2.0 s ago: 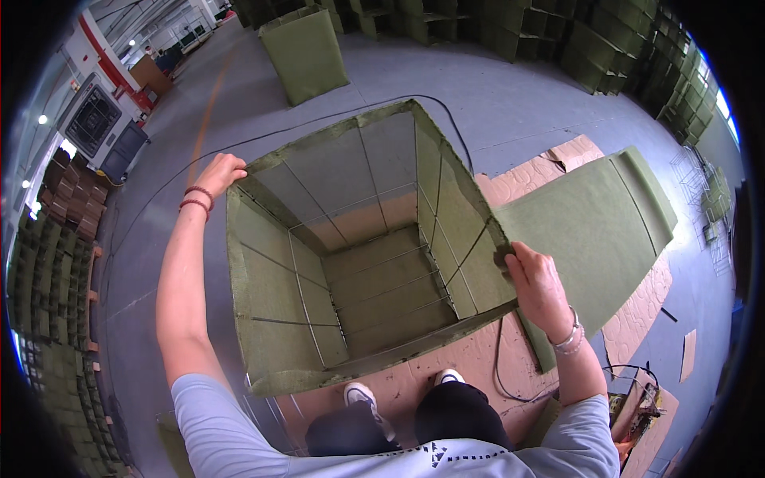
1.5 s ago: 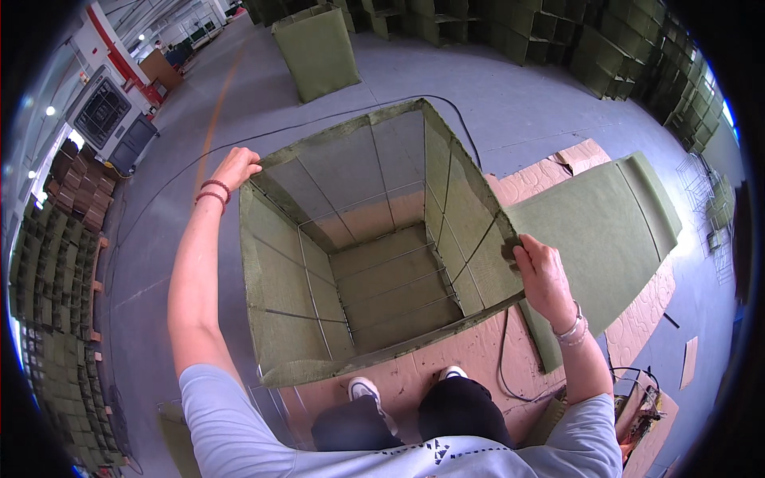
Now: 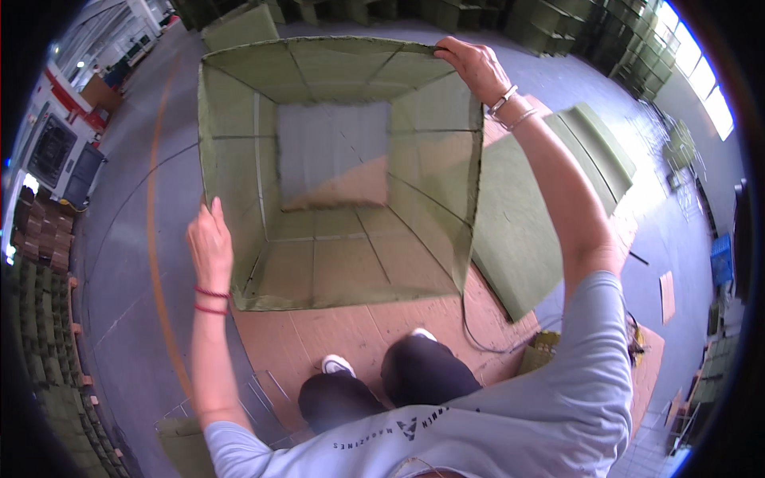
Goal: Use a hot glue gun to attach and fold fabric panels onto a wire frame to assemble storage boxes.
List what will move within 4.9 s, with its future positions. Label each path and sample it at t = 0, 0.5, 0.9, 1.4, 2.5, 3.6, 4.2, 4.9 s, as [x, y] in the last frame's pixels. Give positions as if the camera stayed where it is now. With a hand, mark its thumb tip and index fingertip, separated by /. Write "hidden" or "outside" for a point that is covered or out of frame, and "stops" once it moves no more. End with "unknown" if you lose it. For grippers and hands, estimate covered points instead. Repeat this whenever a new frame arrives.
green fabric-covered wire box: [341, 173] [361, 226] [372, 236] [413, 226] [414, 259] [418, 280] [408, 283] [404, 285]
orange hot glue gun: [614, 383] [614, 383] [614, 383] [614, 383] [639, 374] [522, 302] [521, 287] [525, 290]
left hand: [217, 199]/[214, 208] [260, 235]/[207, 212] [269, 187]/[258, 162] [289, 138]/[286, 128] [348, 123]/[330, 110] [417, 141]/[402, 142] [404, 149]/[391, 149] [404, 157]/[390, 156]
right hand: [434, 58]/[440, 51] [482, 184]/[473, 186] [480, 204]/[479, 210] [506, 246]/[517, 239] [628, 373]/[631, 362] [513, 305]/[517, 298] [514, 293]/[517, 290] [520, 299]/[525, 289]

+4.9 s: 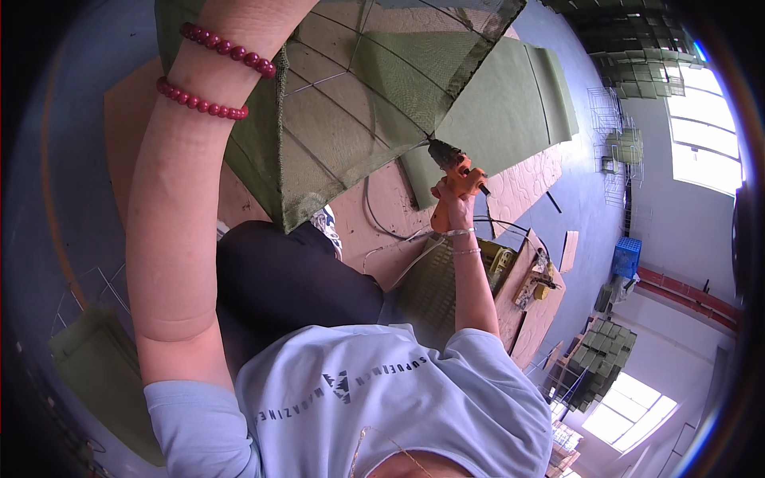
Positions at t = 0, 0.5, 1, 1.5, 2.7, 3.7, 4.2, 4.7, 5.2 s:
green fabric-covered wire box: [335, 84] [340, 81] [347, 78] [347, 78] [364, 81] [350, 90] stops
orange hot glue gun: [455, 173] [457, 177] [451, 184] [454, 182] [444, 194] stops
right hand: [440, 185]/[446, 176] [439, 190]/[446, 180] [434, 194]/[440, 184] [435, 192]/[442, 184] [427, 209]/[431, 194] [424, 204]/[428, 190] [426, 206]/[429, 195] stops

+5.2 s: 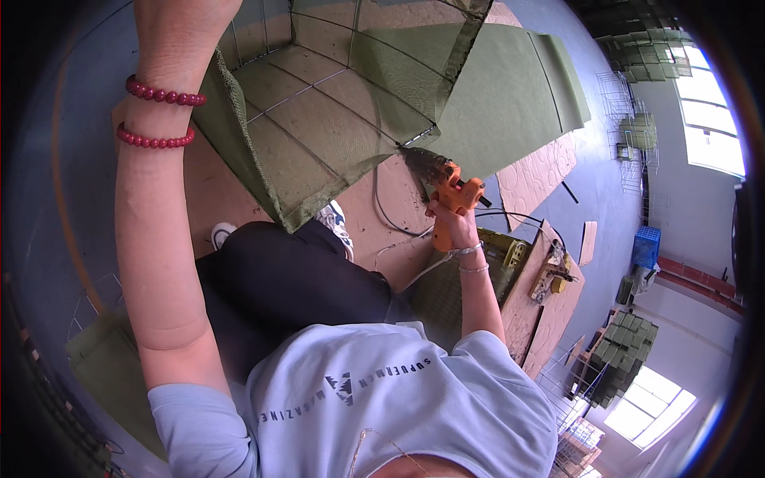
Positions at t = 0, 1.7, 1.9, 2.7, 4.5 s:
green fabric-covered wire box: [320, 81] hidden [301, 97] [317, 73] [297, 87]
orange hot glue gun: [448, 186] [413, 147] [416, 137] [469, 145] [481, 136]
right hand: [433, 204]/[437, 190] [412, 158]/[414, 173] [413, 148]/[414, 163] [448, 158]/[456, 158] [466, 155]/[464, 141]

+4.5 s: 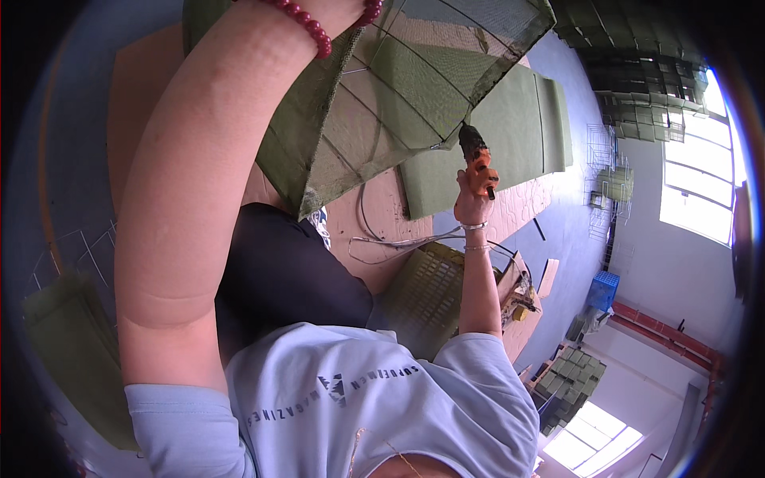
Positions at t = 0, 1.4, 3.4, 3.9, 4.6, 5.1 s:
green fabric-covered wire box: [365, 78] hidden hidden hidden [364, 73] outside
orange hot glue gun: [478, 165] [473, 170] [481, 172] [479, 165] [494, 175] [654, 236]
right hand: [460, 179]/[461, 166] [457, 185]/[459, 174] [455, 182]/[456, 175] [464, 174]/[465, 169] [471, 177]/[470, 170] [506, 213]/[489, 199]

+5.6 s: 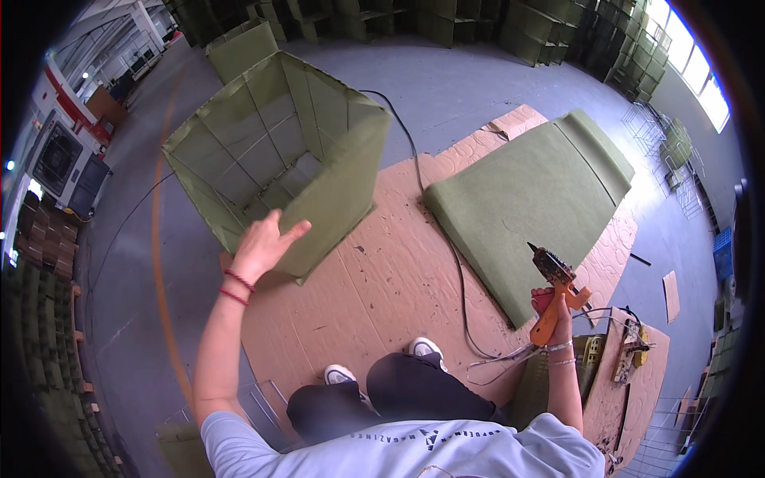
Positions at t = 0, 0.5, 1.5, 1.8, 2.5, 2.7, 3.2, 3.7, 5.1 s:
green fabric-covered wire box: [277, 165] [300, 199] [302, 261] [302, 246] [256, 268] [252, 279] [287, 257] [292, 246] [277, 270]
orange hot glue gun: [558, 287] [634, 317] [614, 377] [619, 386] stops
left hand: [304, 223]/[278, 220] [240, 209]/[234, 211] [234, 292]/[233, 286] [263, 290]/[260, 292] [194, 315]/[201, 323] [233, 344]/[235, 338] [212, 320]/[216, 321] [184, 291]/[196, 289] [197, 305]/[207, 306]
right hand: [562, 293]/[546, 289] [631, 311]/[626, 297] [620, 373]/[615, 375] [621, 335]/[617, 333] [330, 224]/[317, 205] [321, 227]/[326, 213] [470, 237]/[473, 210] outside outside

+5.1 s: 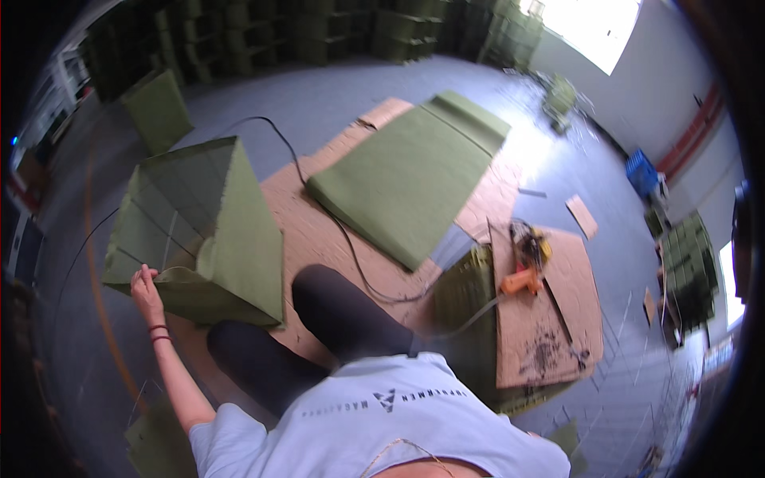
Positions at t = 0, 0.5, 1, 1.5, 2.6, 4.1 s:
green fabric-covered wire box: [197, 237] [161, 239] stops
left hand: [140, 266]/[147, 273] [220, 272]/[186, 212] [232, 279]/[215, 189] [338, 228]/[299, 164] [294, 295]/[275, 263] [205, 292]/[184, 270]
right hand: [556, 440]/[553, 440] [327, 181]/[313, 165] [248, 149]/[209, 122] [348, 130]/[283, 101] [281, 209]/[266, 177] [241, 260]/[207, 235]

